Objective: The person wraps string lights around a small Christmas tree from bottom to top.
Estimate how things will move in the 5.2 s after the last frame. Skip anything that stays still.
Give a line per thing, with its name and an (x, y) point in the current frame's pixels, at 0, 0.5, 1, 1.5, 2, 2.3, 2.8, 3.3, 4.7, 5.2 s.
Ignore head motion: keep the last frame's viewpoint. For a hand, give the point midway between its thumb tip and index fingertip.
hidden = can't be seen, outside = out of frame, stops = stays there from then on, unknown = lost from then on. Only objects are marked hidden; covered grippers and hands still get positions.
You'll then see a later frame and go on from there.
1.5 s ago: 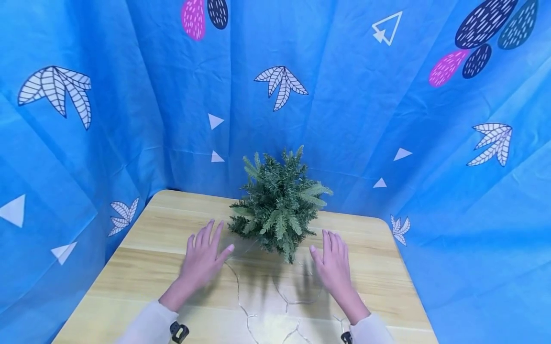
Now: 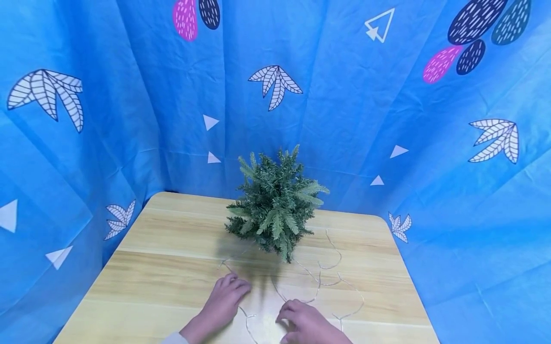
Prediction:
white wire string lights: (286, 300) (286, 302) (286, 302) (285, 298) (285, 291) (284, 290) (285, 286) (292, 277) (300, 269) (299, 268)
left hand: (243, 293) (249, 301) (255, 311) (255, 310) (255, 304) (258, 296) (259, 303) (253, 302) (214, 259) (209, 237)
right hand: (275, 334) (279, 330) (287, 306) (288, 296) (287, 292) (285, 292) (286, 290) (296, 279) (327, 271) (320, 277)

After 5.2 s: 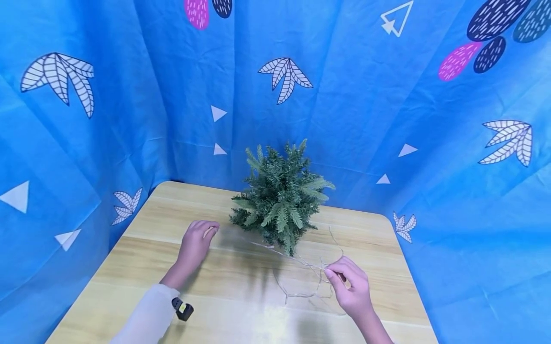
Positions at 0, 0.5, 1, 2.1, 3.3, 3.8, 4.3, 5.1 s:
white wire string lights: (301, 263) (302, 265) (303, 262) (318, 246) (326, 243) (334, 241) (336, 257) (337, 260)
left hand: (214, 228) (212, 216) (218, 207) (235, 211) (265, 222) (312, 223) (340, 238) (345, 232)
right hand: (322, 273) (319, 274) (325, 272) (359, 254) (365, 252) (360, 247) (353, 247) (346, 252)

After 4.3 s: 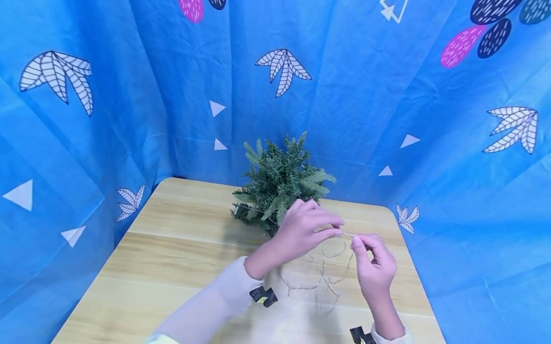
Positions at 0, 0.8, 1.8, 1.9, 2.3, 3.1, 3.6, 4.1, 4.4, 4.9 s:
left hand: (340, 231) (345, 225) (352, 209) (354, 210) (366, 214) (359, 202) (363, 201) (368, 209) (363, 199) (368, 201)
right hand: (353, 239) (346, 245) (364, 239) (365, 236) (363, 223) (365, 231) (371, 228) (366, 215) (363, 221) (366, 220)

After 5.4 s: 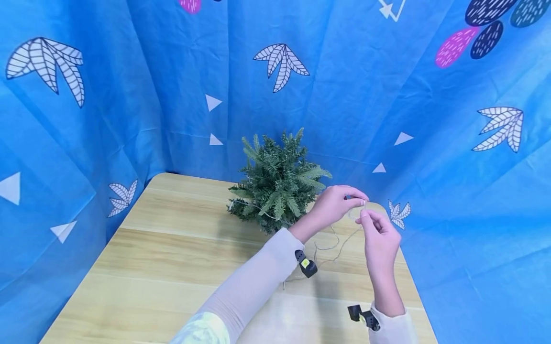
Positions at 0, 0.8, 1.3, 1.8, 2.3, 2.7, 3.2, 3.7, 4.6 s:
white wire string lights: (337, 242) (339, 239) (341, 230) (345, 226) (348, 219) (356, 199) (357, 198) (353, 195) (342, 191)
left hand: (365, 201) (361, 191) (364, 192) (363, 180) (364, 160) (362, 149) (359, 143) (353, 135) (328, 112)
right hand: (360, 212) (361, 208) (361, 192) (358, 191) (352, 199) (350, 205) (350, 209) (347, 211) (341, 221)

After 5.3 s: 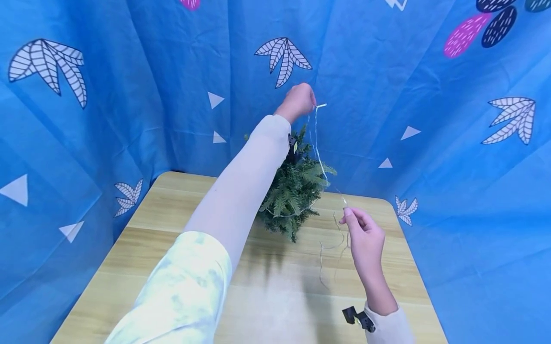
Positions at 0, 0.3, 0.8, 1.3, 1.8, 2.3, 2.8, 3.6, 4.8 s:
white wire string lights: (330, 184) (324, 188) (325, 189) (329, 186) (346, 182) (336, 179) (323, 176) (322, 174) (304, 183)
left hand: (309, 106) (298, 107) (338, 150) (323, 179) (325, 146) (318, 114) (297, 99) (308, 84) (254, 82)
right hand: (343, 211) (341, 202) (343, 201) (347, 198) (345, 197) (334, 199) (325, 205) (321, 208) (310, 216)

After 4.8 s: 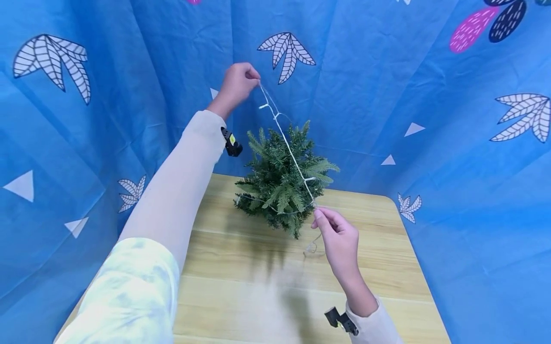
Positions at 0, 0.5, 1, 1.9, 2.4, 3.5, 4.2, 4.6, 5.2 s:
white wire string lights: (305, 180) (295, 182) (289, 186) (266, 200) (267, 210) (289, 212) (300, 204) (309, 208) (316, 207)
left hand: (256, 78) (238, 90) (229, 98) (218, 109) (216, 129) (224, 163) (241, 176) (253, 180) (266, 184)
right hand: (311, 213) (306, 215) (305, 221) (278, 242) (284, 254) (354, 246) (388, 241) (400, 240) (414, 238)

